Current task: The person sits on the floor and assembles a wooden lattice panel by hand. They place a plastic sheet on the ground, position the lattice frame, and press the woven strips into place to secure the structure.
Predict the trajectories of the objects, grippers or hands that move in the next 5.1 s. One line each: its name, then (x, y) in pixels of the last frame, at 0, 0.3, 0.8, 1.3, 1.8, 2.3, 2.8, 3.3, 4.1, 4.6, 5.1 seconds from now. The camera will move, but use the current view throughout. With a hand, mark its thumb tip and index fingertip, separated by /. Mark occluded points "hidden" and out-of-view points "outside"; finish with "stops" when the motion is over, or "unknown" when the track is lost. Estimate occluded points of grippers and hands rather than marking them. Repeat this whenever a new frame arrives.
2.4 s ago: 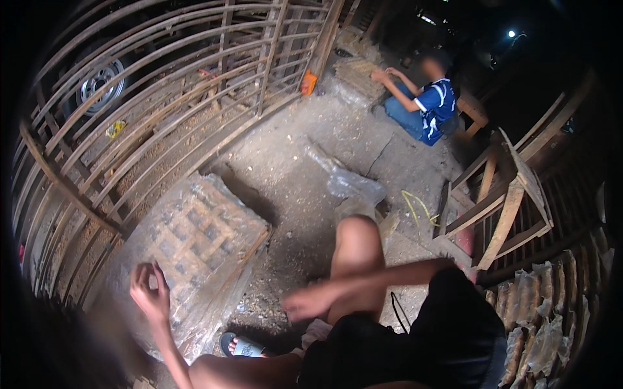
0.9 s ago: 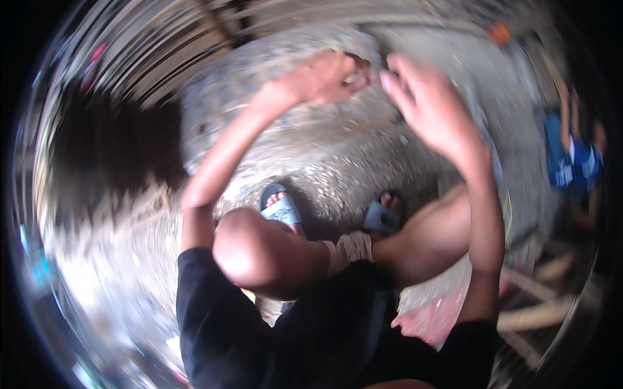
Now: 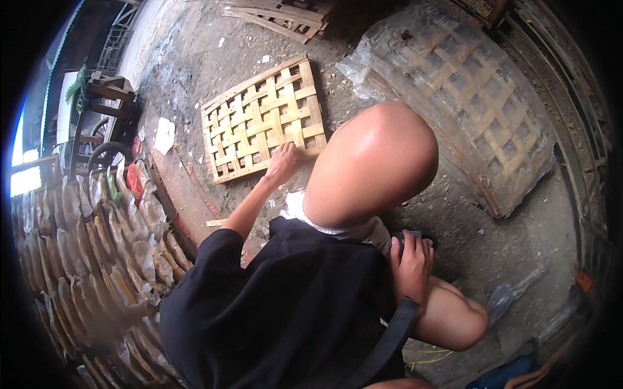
woven bamboo lattice panel: (261, 117) (259, 115) (221, 96) (237, 114) (218, 109) (279, 95) (508, 124) (513, 108) (488, 101) (480, 109) (483, 99)
left hand: (298, 162)/(296, 147) (283, 143)/(281, 129) (222, 101)/(223, 92) (250, 86)/(253, 82) (221, 89)/(230, 81) (247, 98)/(246, 85) (550, 313)/(555, 306) (529, 241)/(539, 235) (484, 198)/(504, 195) (392, 57)/(378, 49) (391, 54)/(376, 49)
right hand: (395, 239)/(407, 232) (393, 237)/(404, 227) (386, 242)/(396, 230) (387, 238)/(398, 227) (393, 240)/(402, 228) (437, 251)/(445, 241) unknown

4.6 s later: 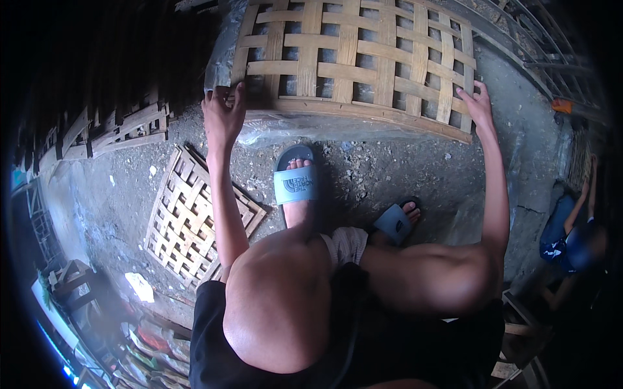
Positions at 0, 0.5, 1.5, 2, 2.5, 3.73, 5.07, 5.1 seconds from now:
woven bamboo lattice panel: (360, 58) (356, 47) (347, 51) stops
left hand: (242, 88)/(224, 90) (238, 86)/(223, 93) (255, 68)/(226, 54) (300, 64)/(276, 41) (300, 65)/(278, 45) (279, 107)/(273, 97) (296, 58)/(285, 34) (296, 58)/(285, 35)
right hand: (457, 87)/(469, 81) (473, 88)/(485, 79) (401, 43)/(408, 23) (372, 22)/(374, 17) (433, 46)/(438, 47) (373, 91)/(369, 83) (399, 40)/(409, 19) (407, 39)/(417, 21)

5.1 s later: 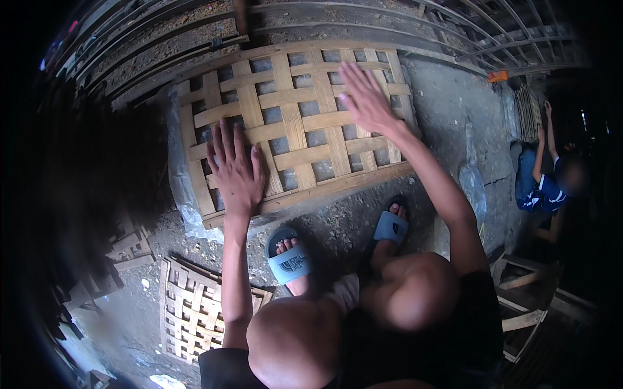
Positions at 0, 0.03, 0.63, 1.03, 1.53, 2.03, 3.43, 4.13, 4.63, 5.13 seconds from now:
right hand: (342, 91)/(346, 64) (349, 87)/(353, 62) (348, 47)/(355, 46) (357, 45)/(356, 51) (354, 51)/(359, 51) (473, 176)/(482, 180) (403, 118)/(402, 112) (404, 125)/(403, 120) (409, 126)/(405, 122) (438, 147)/(435, 149)

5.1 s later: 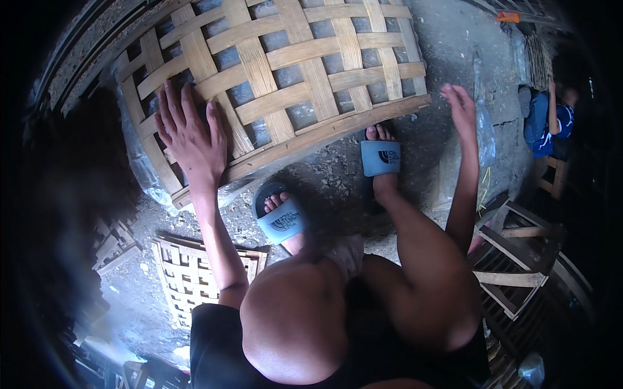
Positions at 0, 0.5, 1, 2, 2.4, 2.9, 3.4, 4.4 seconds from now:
left hand: (212, 103)/(186, 82) (209, 107)/(174, 86) (165, 172)/(144, 150) (175, 168)/(169, 159) (173, 163)/(168, 154) (157, 224)/(166, 236) (239, 70)/(210, 40) (108, 102)/(101, 91)
right hand: (447, 85)/(443, 87) (403, 46)/(414, 34) (362, 66)/(376, 37) (356, 64)/(368, 35) stops

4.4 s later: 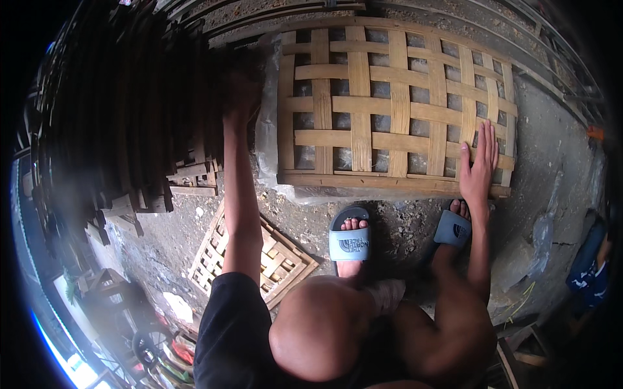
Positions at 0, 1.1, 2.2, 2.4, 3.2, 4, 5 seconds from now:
left hand: (259, 64)/(255, 52) (426, 88)/(415, 52) (423, 90)/(412, 55) (432, 92)/(419, 55) (427, 89)/(416, 54) (423, 91)/(410, 54) (424, 92)/(412, 57)
right hand: (466, 145)/(483, 124) (443, 110)/(458, 84) (476, 75)/(488, 60) (519, 97)/(532, 90) (530, 174)/(544, 172) (509, 157)/(507, 147) (534, 155)/(533, 156)

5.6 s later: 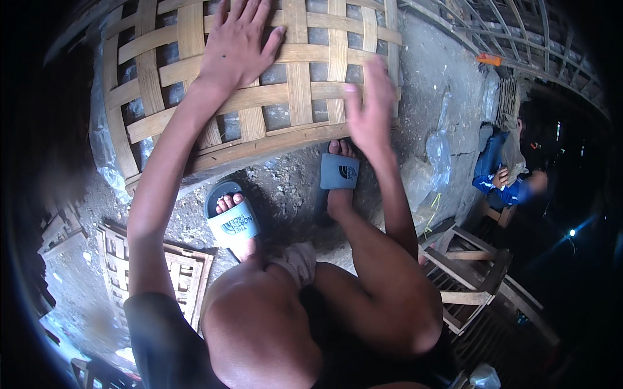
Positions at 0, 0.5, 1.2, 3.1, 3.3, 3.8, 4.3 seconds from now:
right hand: (352, 84)/(369, 60) (402, 66)/(416, 56) (403, 67)/(408, 63) (390, 79)/(391, 75) (394, 76)/(394, 73) (434, 92)/(436, 87) (384, 22)/(398, 10)

